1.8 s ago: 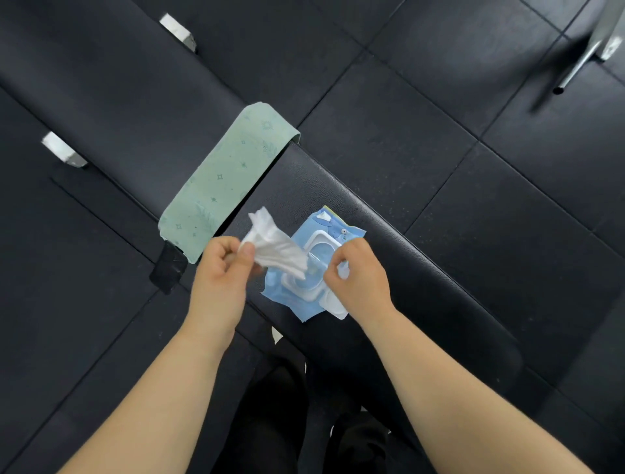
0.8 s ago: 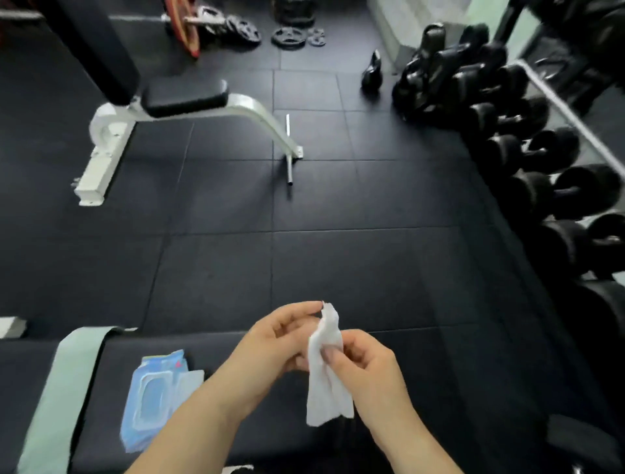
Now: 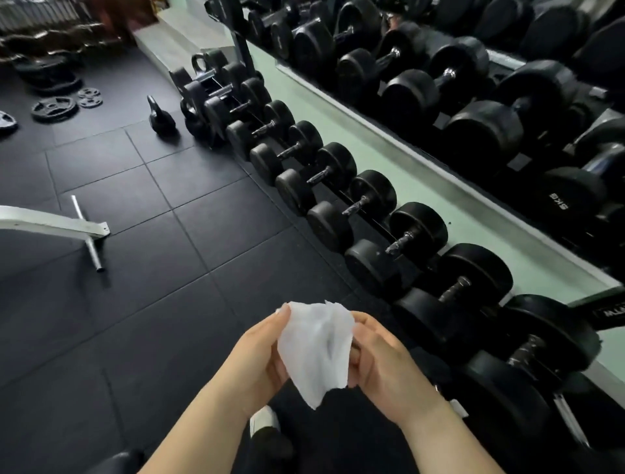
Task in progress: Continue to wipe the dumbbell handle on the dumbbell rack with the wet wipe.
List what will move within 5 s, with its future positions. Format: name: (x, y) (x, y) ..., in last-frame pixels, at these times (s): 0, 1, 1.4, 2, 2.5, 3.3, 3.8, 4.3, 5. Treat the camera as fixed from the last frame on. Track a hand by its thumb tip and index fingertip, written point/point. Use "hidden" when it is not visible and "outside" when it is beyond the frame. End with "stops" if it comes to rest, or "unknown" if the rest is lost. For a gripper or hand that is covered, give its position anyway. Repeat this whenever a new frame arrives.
white wet wipe: (316, 348) (241, 78) (204, 56) (249, 31) (306, 17) (305, 29) (306, 28) (307, 28) (300, 30)
left hand: (295, 305)/(324, 317) (231, 66)/(234, 73) (201, 57)/(202, 36) (247, 33)/(245, 22) (282, 29)/(278, 16) (278, 16)/(282, 19) (280, 33)/(277, 21) (279, 24)/(281, 15) (275, 23)/(282, 27)
right hand: (339, 330)/(329, 329) (256, 85)/(248, 81) (202, 56)/(200, 55) (250, 34)/(250, 31) (309, 18)/(307, 11) (307, 23)/(307, 24) (309, 23)/(308, 22) (309, 23)/(308, 24) (301, 27)/(300, 30)

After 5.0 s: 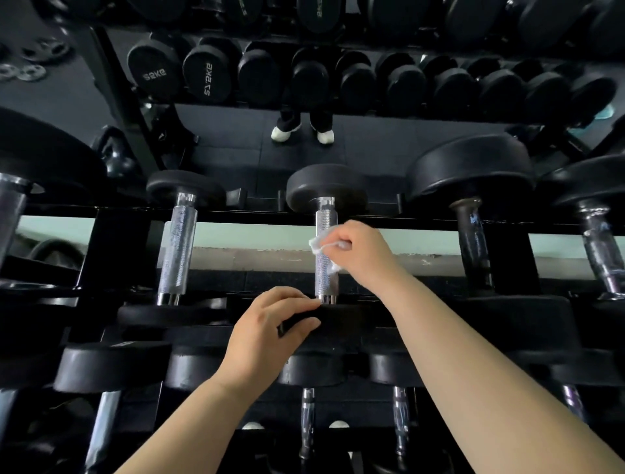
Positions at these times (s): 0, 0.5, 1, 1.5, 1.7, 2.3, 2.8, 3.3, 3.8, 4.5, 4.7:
white wet wipe: (327, 247) (325, 277) (326, 288) (326, 272) (322, 279) (332, 207) (316, 232) (312, 225) (314, 270) (310, 248) (313, 258)
left hand: (322, 321)/(323, 300) (319, 318)/(322, 297) (317, 317)/(322, 298) (316, 316)/(323, 297) (316, 318)/(317, 284) (316, 318)/(316, 281) (315, 317)/(315, 280) (314, 317)/(314, 282) (309, 251)/(306, 252) (318, 237)/(314, 245) (321, 259)/(315, 254)
right hand: (327, 240)/(316, 242) (317, 277)/(313, 282) (328, 284)/(317, 289) (327, 272)/(317, 277) (320, 275)/(316, 279) (338, 205)/(331, 199) (321, 225)/(307, 228) (315, 225)/(305, 234) (312, 251)/(304, 242) (358, 273)/(340, 275) (357, 276)/(337, 280)

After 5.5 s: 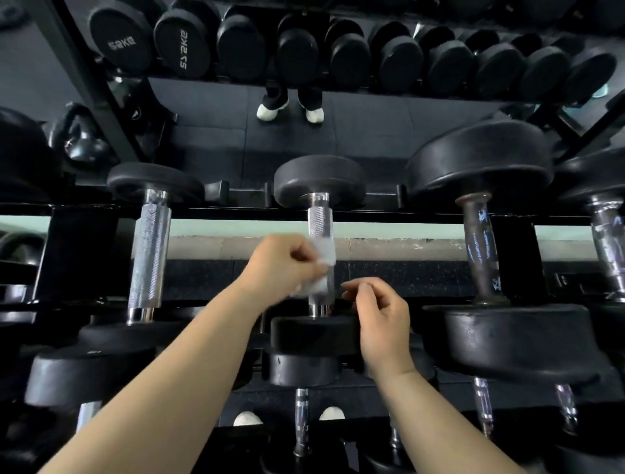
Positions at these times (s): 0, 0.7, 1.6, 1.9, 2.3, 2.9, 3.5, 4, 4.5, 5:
white wet wipe: (320, 258) (311, 270) (302, 255) (301, 260) (298, 271) (325, 215) (332, 280) (392, 306) (613, 289) (505, 212)
left hand: (329, 265)/(320, 265) (316, 274)/(311, 275) (306, 259)/(317, 243) (307, 261)/(320, 251) (291, 271)/(304, 252) (321, 223)/(327, 214) (328, 289)/(337, 284) (382, 287)/(397, 292) (545, 316)/(578, 304) (559, 317)/(543, 314)
right hand: (354, 282)/(338, 291) (356, 290)/(337, 294) (358, 292)/(339, 296) (358, 292)/(339, 296) (360, 291)/(341, 296) (361, 289)/(340, 296) (359, 283)/(346, 294) (389, 301)/(393, 296) (615, 270)/outside (511, 218)/(507, 216)

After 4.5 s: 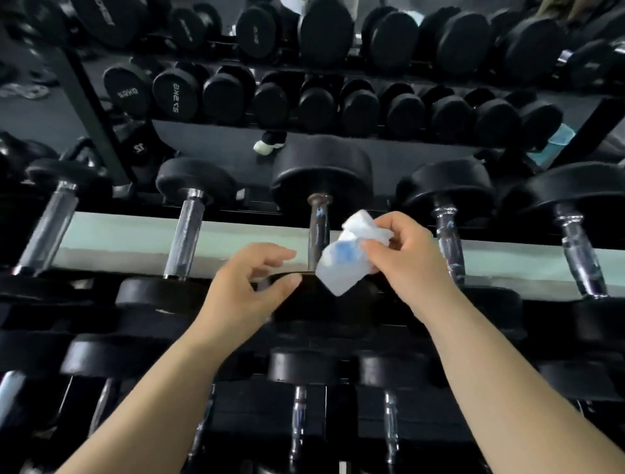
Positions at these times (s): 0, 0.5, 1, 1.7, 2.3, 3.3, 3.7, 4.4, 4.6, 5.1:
white wet wipe: (351, 252) (333, 208) (320, 215) (327, 256) (328, 239) (310, 234) (309, 219) (312, 270) (309, 267) (309, 221)
left hand: (299, 273)/(297, 255) (309, 274)/(296, 271) (307, 277)/(296, 271) (306, 276)/(297, 270) (305, 275)/(296, 270) (303, 266)/(292, 270) stops
right hand: (359, 239)/(359, 238) (339, 213)/(334, 211) (323, 212)/(322, 210) (321, 253)/(327, 247) (326, 230)/(325, 225) (319, 228)/(311, 231) (309, 212)/(312, 219) (306, 267)/(316, 269) (300, 265)/(314, 267) (306, 215)/(314, 225)

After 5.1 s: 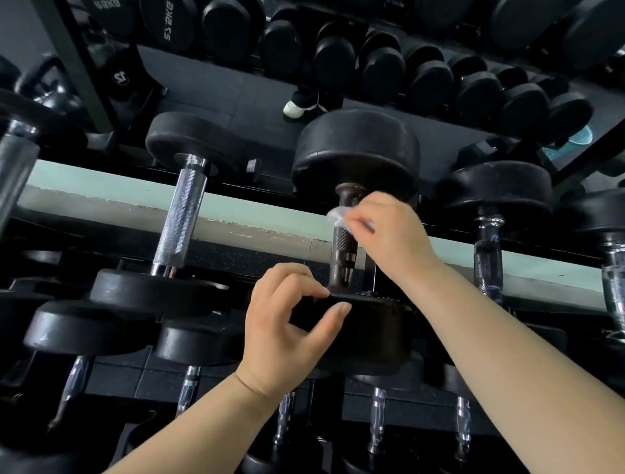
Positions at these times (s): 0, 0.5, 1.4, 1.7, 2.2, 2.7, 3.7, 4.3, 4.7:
white wet wipe: (341, 218) (358, 254) (293, 250) (339, 210) (340, 214) (348, 207) (328, 238) (327, 226) (311, 239)
left hand: (345, 295)/(326, 292) (347, 301)/(330, 291) (298, 230)/(285, 239) (340, 195)/(342, 204) (344, 216)/(345, 216) (354, 207)/(351, 205) (329, 246)/(344, 242) (336, 234)/(346, 229) (306, 243)/(321, 215)
right hand: (340, 212)/(344, 222) (351, 238)/(346, 246) (378, 250)/(365, 258) (378, 254)/(363, 263) (377, 258)/(362, 269) (373, 259)/(360, 272) (374, 259)/(358, 271) (378, 260)/(364, 273) (384, 254)/(370, 264)

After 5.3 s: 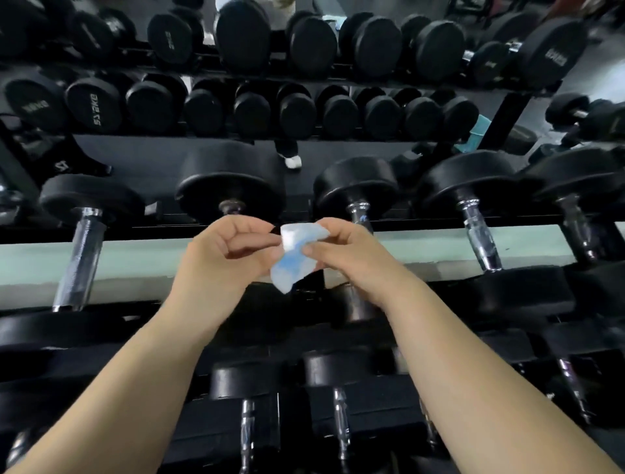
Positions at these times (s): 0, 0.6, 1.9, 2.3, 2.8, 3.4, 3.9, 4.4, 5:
white wet wipe: (295, 254) (377, 218) (380, 259) (390, 241) (329, 230) (362, 218) (350, 234) (377, 250) (378, 259)
left hand: (278, 246)/(274, 229) (393, 276)/(399, 272) (384, 271)/(389, 263) (387, 267)/(392, 271) (329, 226)/(329, 228) (367, 212)/(361, 219) (351, 246)/(356, 243) (380, 253)/(369, 263) (368, 259)/(364, 266)
right hand: (298, 249)/(299, 244) (380, 217)/(387, 220) (375, 257)/(376, 250) (388, 236)/(383, 225) (387, 239)/(382, 228) (386, 249)/(383, 250) (387, 248)/(381, 249) (388, 248)/(384, 251) (390, 250)/(386, 254)

